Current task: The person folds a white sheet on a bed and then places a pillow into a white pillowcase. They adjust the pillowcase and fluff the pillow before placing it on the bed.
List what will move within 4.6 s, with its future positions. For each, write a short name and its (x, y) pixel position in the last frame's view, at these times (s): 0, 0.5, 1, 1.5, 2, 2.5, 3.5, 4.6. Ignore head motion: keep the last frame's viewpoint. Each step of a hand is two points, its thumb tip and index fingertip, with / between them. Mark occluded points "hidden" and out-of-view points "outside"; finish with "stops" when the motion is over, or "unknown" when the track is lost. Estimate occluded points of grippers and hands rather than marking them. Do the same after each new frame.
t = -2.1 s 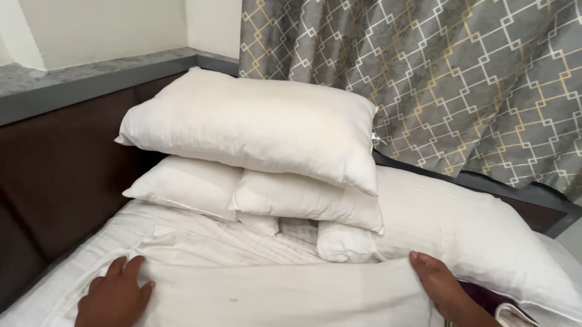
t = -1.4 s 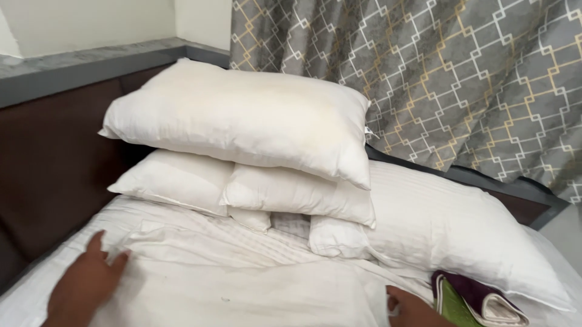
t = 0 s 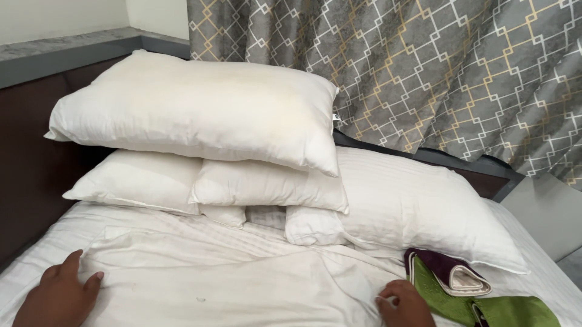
white cloth sheet: (232, 292) (238, 290) (233, 291) (231, 294) (231, 291) (227, 291) (227, 288) (243, 273)
left hand: (97, 277)/(72, 255) (101, 277)/(76, 254) (99, 278)/(75, 254) (97, 281)/(74, 257) (97, 280)/(75, 257) (98, 279)/(77, 256) (99, 277)/(78, 254) (116, 245)/(95, 216)
right hand: (375, 303)/(381, 298) (399, 314)/(404, 315) (367, 308)/(374, 305) (373, 299)/(370, 288) (374, 308)/(372, 302) (364, 319)/(366, 312) (364, 312)/(366, 307) (380, 278)/(384, 264)

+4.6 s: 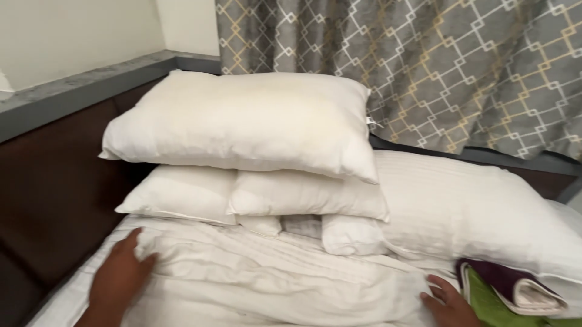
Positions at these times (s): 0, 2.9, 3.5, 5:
white cloth sheet: (277, 286) (296, 286) (272, 304) (270, 290)
left hand: (155, 256)/(136, 228) (179, 272)/(179, 252) (160, 241)/(143, 219) (147, 281)/(132, 242)
right hand: (424, 294)/(429, 279) (428, 300)/(431, 302) (406, 271)/(402, 263) unknown

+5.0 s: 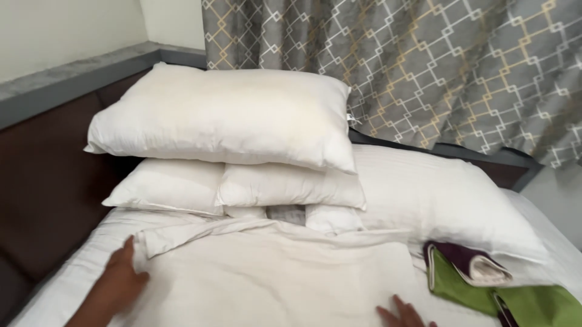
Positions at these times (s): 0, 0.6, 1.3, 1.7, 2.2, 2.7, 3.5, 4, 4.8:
white cloth sheet: (268, 282) (264, 321) (272, 320) (266, 325) (281, 297) (282, 295) (281, 286) (280, 284) (290, 288)
left hand: (143, 277)/(124, 239) outside/(91, 316) outside outside (81, 302)/(93, 292) (110, 291)/(93, 298) (126, 325)/outside (115, 315)/(104, 310) (162, 254)/(162, 245)

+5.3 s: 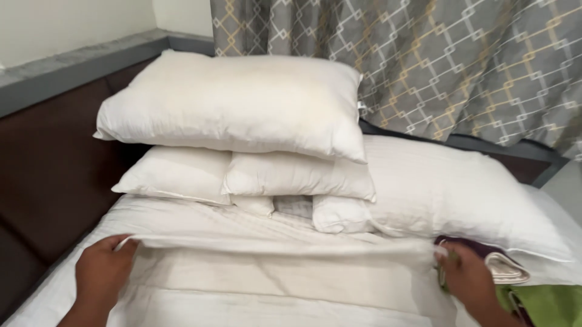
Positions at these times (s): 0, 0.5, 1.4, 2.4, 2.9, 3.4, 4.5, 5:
white cloth sheet: (286, 280) (290, 299) (284, 321) (286, 318) (305, 316) (306, 318) (276, 319) (283, 304)
left hand: (135, 244)/(132, 241) (145, 290)/(140, 278) (226, 326)/(222, 295) (148, 301)/(102, 293) (146, 308)/(132, 312) (152, 296)/(129, 310) (161, 276)/(135, 277) (163, 255)/(147, 249)
right hand: (437, 255)/(442, 251) outside/(444, 304) outside/(356, 316) (453, 314)/(447, 322) (478, 317)/(479, 318) (466, 314)/(465, 309) (376, 306)/(385, 281) (406, 285)/(411, 264)

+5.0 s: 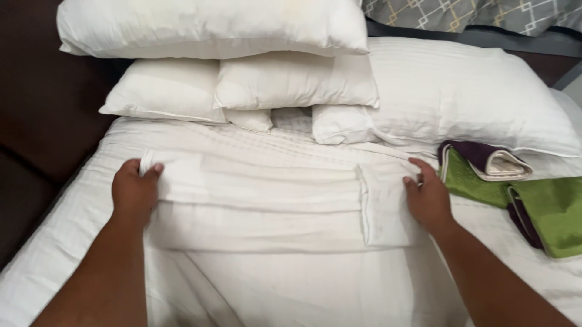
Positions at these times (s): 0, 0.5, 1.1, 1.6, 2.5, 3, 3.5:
white cloth sheet: (284, 204) (289, 201) (297, 199) (293, 199) (256, 209) (258, 197) (269, 208)
left hand: (161, 166)/(145, 162) (218, 182)/(205, 155) (206, 184)/(179, 167) (195, 193)/(167, 190) (206, 181)/(193, 177) (210, 188)/(198, 189) (209, 200)/(182, 188)
right hand: (404, 182)/(410, 163) (365, 194)/(376, 170) (398, 183)/(409, 167) (399, 193)/(401, 183) (307, 224)/(314, 192) (329, 204)/(338, 179) (360, 206)/(369, 200)

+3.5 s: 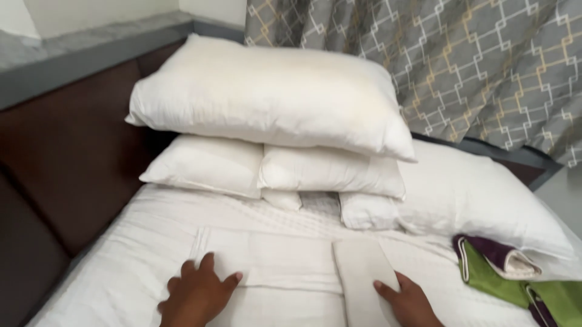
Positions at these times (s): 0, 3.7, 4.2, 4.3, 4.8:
white cloth sheet: (291, 282) (279, 260) (296, 268) (300, 270) (331, 271)
left hand: (241, 275)/(207, 258) (295, 297)/(289, 268) (281, 266)/(252, 259) (286, 270)/(265, 271) (327, 275)/(322, 272)
right hand: (376, 282)/(381, 275) (343, 300)/(335, 282) unknown

